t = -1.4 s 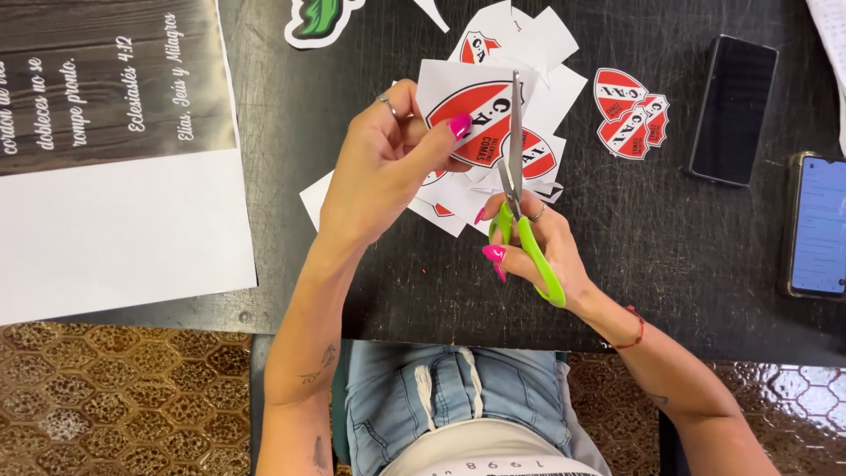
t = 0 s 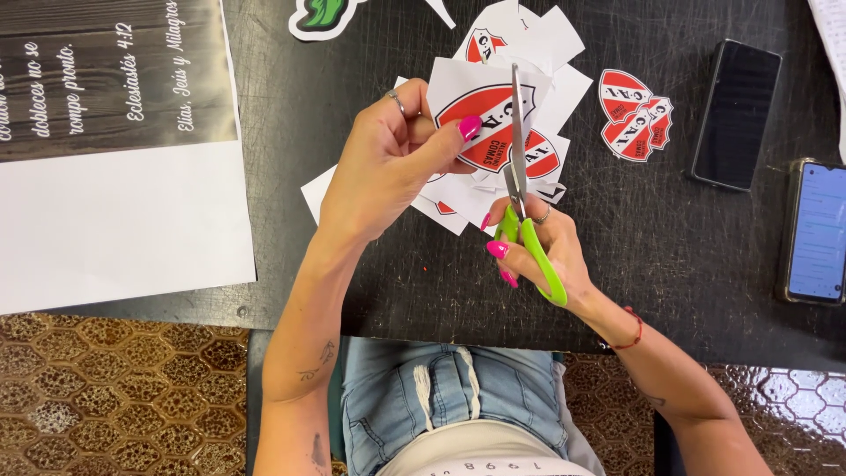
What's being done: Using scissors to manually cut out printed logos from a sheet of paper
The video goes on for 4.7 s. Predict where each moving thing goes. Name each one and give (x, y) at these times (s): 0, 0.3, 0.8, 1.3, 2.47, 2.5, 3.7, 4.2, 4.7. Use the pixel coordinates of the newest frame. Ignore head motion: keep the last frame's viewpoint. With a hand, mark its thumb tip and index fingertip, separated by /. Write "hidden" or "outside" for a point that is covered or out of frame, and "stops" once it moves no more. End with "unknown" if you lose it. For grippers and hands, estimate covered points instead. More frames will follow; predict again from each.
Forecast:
green-handled scissors: (518, 205) (524, 206) (532, 204) (539, 203) (547, 197) (547, 197) (533, 199) stops
paper with large red shield logo: (484, 116) (491, 126) (501, 126) (503, 124) (514, 123) (515, 123) (507, 115) (505, 125) (507, 124)
left hand: (465, 130)/(438, 140) (477, 139)/(476, 133) (487, 143)/(501, 106) (495, 143)/(505, 114) (522, 155)/(526, 149) (523, 155)/(527, 149) (490, 122)/(474, 132) (488, 124)/(457, 144) (486, 127)/(456, 145)
right hand: (493, 245)/(493, 226) (492, 250)/(493, 226) (498, 244)/(499, 226) (503, 242)/(502, 226) (507, 230)/(511, 220) (507, 230)/(511, 220) (499, 240)/(495, 219) stops

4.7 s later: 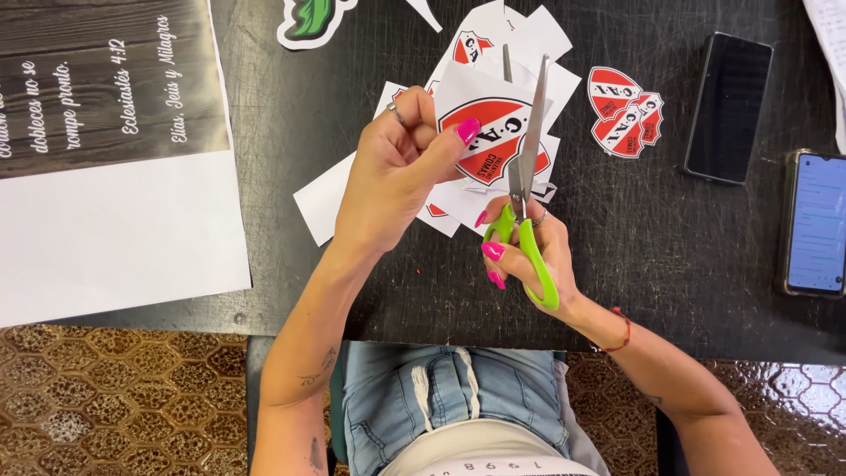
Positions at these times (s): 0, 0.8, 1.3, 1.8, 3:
green-handled scissors: (518, 204) (522, 203) (528, 203) (534, 202) (541, 201)
paper with large red shield logo: (484, 128) (489, 128) (498, 138) (507, 141) (521, 148)
left hand: (463, 131)/(435, 150) (469, 133)/(436, 151) (481, 142)/(445, 159) (493, 147)/(468, 158) (518, 172)/(523, 162)
right hand: (485, 246)/(486, 222) (489, 242)/(488, 226) (491, 243)/(492, 224) (497, 237)/(497, 224) (504, 229)/(504, 212)

